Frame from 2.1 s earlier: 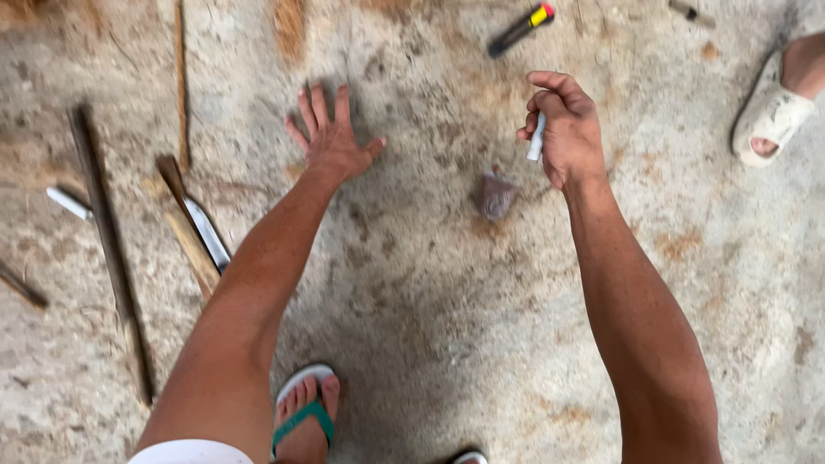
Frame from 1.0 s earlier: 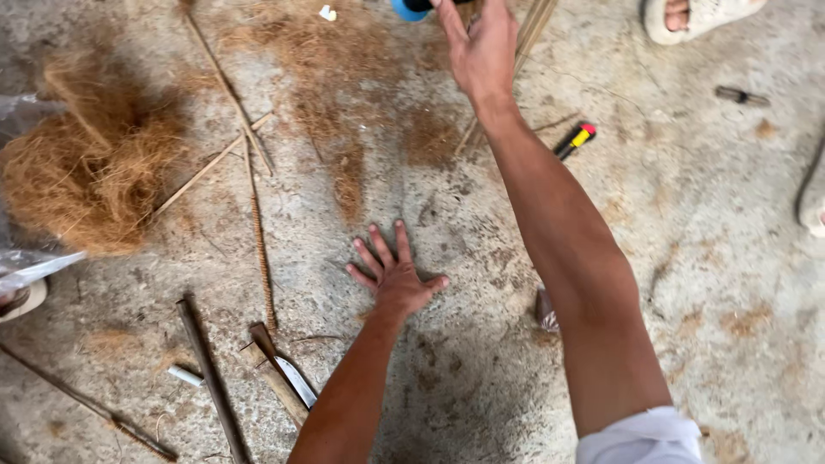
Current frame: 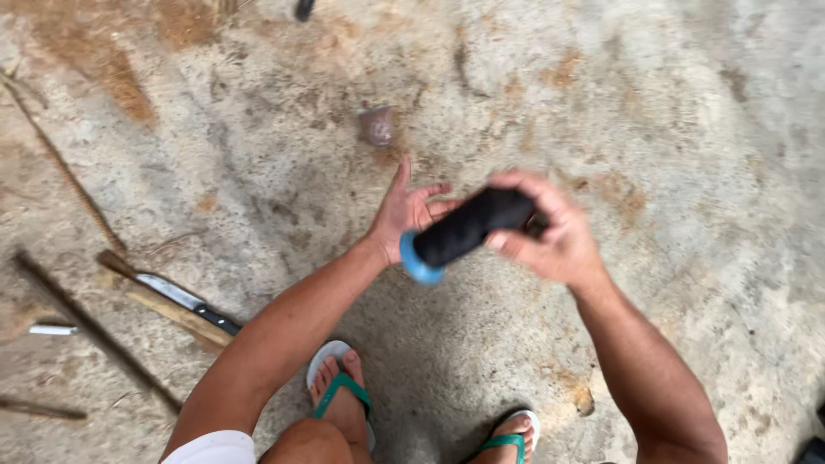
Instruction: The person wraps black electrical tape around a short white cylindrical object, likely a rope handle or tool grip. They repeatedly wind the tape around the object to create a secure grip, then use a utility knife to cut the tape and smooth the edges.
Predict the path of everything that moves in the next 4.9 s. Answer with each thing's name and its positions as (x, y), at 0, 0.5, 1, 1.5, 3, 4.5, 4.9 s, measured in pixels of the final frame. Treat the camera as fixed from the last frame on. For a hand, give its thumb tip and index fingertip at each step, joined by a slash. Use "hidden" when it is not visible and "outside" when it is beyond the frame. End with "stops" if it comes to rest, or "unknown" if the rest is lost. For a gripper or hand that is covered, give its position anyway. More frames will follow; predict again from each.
short white tube: hidden hidden hidden hidden (647, 234) (617, 196) (591, 203)
black thread spool with blue base: (467, 229) (570, 266) (514, 262) stops
left hand: (404, 164)/(448, 187) (359, 106)/(372, 113) unknown
right hand: (487, 240)/(495, 185) (567, 269)/(582, 235) (516, 273)/(524, 245) (618, 226)/(631, 200) (704, 188)/(682, 191) (665, 216)/(632, 179) (652, 251)/(629, 212)

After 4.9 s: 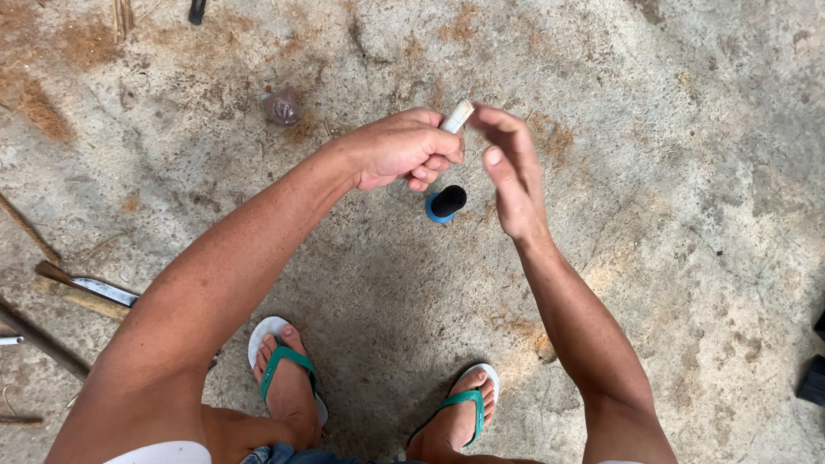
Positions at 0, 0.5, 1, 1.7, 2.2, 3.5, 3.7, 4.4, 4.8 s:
short white tube: (451, 125) (436, 132) (456, 158) (460, 151) (478, 168) (479, 165) (469, 143) (482, 173) (481, 171)
left hand: (458, 152)/(453, 152) (445, 132)/(453, 141) (454, 153)/(463, 172) (450, 164)/(459, 167) (467, 179)/(470, 163) (466, 173)/(467, 161) (461, 152)/(463, 140) (465, 173)/(467, 167) (464, 169)/(465, 166)
right hand: (493, 156)/(485, 126) (474, 176)/(471, 168) (469, 183)/(463, 173) (477, 165)/(479, 164) (494, 154)/(491, 156) (488, 162)/(479, 161) (459, 197)/(453, 192) (492, 160)/(485, 161) (489, 163)/(482, 164)

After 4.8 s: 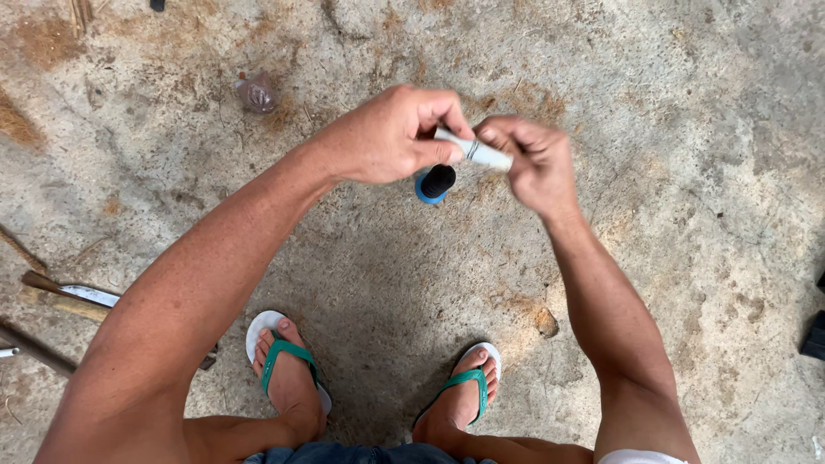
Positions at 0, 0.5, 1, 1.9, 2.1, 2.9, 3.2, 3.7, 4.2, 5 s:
short white tube: (472, 150) (464, 119) (446, 136) (472, 141) (453, 135) (460, 154) (449, 131) (472, 136) (447, 124) (457, 151)
left hand: (453, 148)/(454, 145) (449, 131)/(449, 130) (442, 140)/(441, 137) (451, 141)/(451, 138) (447, 140)/(445, 137) (445, 145)/(445, 142) (447, 137)/(445, 133) (449, 140)/(448, 135) (442, 136)/(441, 134) (441, 145)/(442, 140)
right hand: (481, 140)/(473, 141) (453, 168)/(444, 171) (465, 156)/(456, 160) (474, 137)/(466, 140) (472, 140)/(464, 143) (478, 140)/(469, 143) (468, 152)/(460, 154) (477, 137)/(467, 139) (459, 159)/(452, 157) (476, 137)/(466, 142)

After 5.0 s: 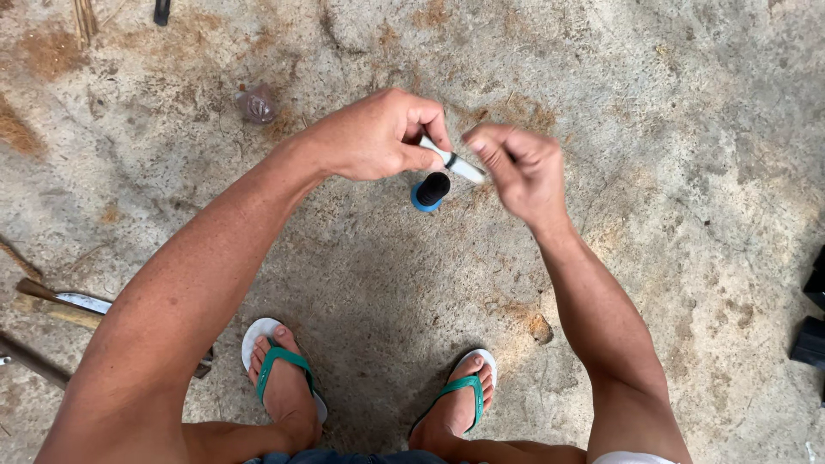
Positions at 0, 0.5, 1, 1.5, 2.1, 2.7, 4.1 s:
short white tube: (452, 161) (464, 141) (464, 132) (470, 116) (465, 104) (474, 158) (453, 154)
left hand: (437, 155)/(438, 150) (445, 144)/(444, 139) (452, 137)/(450, 130) (459, 134)/(486, 87) (457, 121)/(468, 95) (461, 161)/(476, 147) (440, 152)/(441, 150)
right hand: (470, 148)/(461, 152) (451, 167)/(447, 171) (457, 161)/(449, 152) (474, 138)/(476, 129) (468, 140)/(467, 134) (498, 137)/(494, 131) (479, 146)/(470, 149)

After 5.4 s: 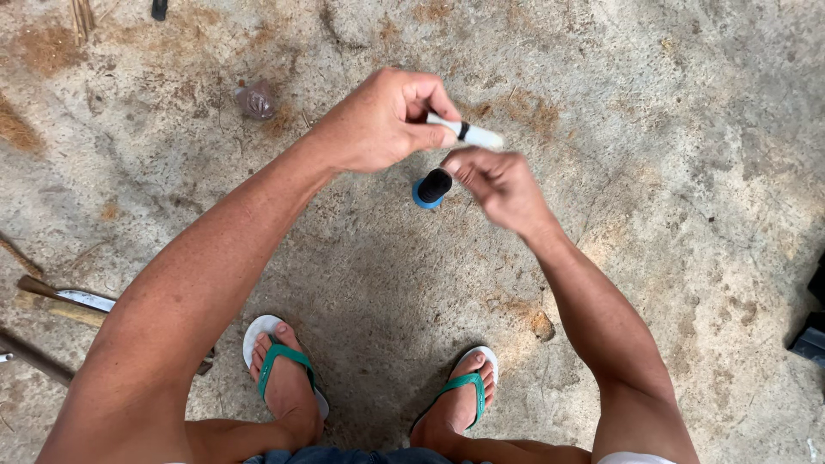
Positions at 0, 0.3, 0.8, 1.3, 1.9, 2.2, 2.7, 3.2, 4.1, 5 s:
short white tube: (464, 131) (470, 148) (445, 130) (466, 148) (451, 148) (448, 133) (461, 153) (460, 122) (459, 154) (452, 129)
right hand: (458, 166)/(449, 167) (469, 149)/(458, 152) (460, 164)/(453, 166) (476, 144)/(467, 147) (472, 147)/(462, 149) (459, 161)/(450, 163) (477, 138)/(468, 139) (450, 167)/(442, 165) (479, 137)/(468, 140) (448, 169)/(441, 172)

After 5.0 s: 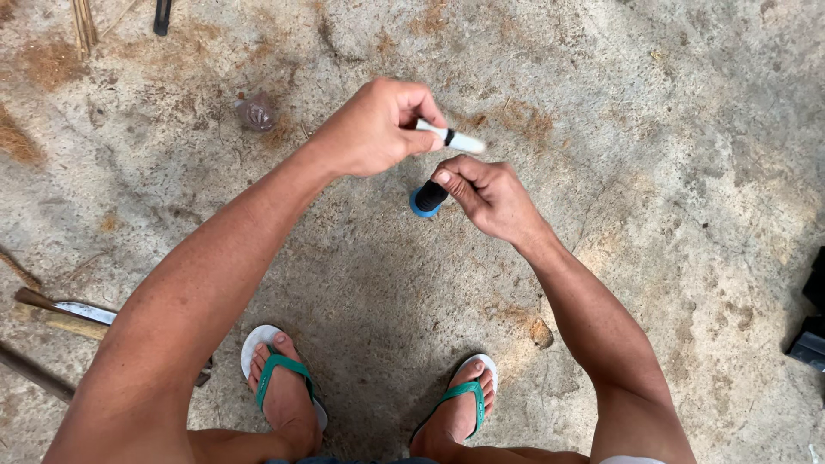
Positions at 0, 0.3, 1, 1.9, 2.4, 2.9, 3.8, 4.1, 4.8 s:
short white tube: (450, 137) (454, 171) (444, 185) (454, 134) (454, 165) (463, 152) (438, 143) (441, 137) (461, 133)
left hand: (437, 145)/(439, 140) (438, 174)/(440, 166) (435, 189)/(437, 180) (446, 145)/(446, 141) (439, 160)/(440, 156) (442, 155)/(443, 149) (432, 150)/(432, 148) (432, 146)/(431, 142) (445, 141)/(446, 136)
right hand: (447, 176)/(439, 178) (477, 142)/(470, 146) (499, 127)/(491, 129) (448, 184)/(440, 184) (472, 151)/(462, 156) (455, 166)/(449, 168) (452, 174)/(443, 176) (443, 183)/(436, 183) (450, 171)/(440, 171)

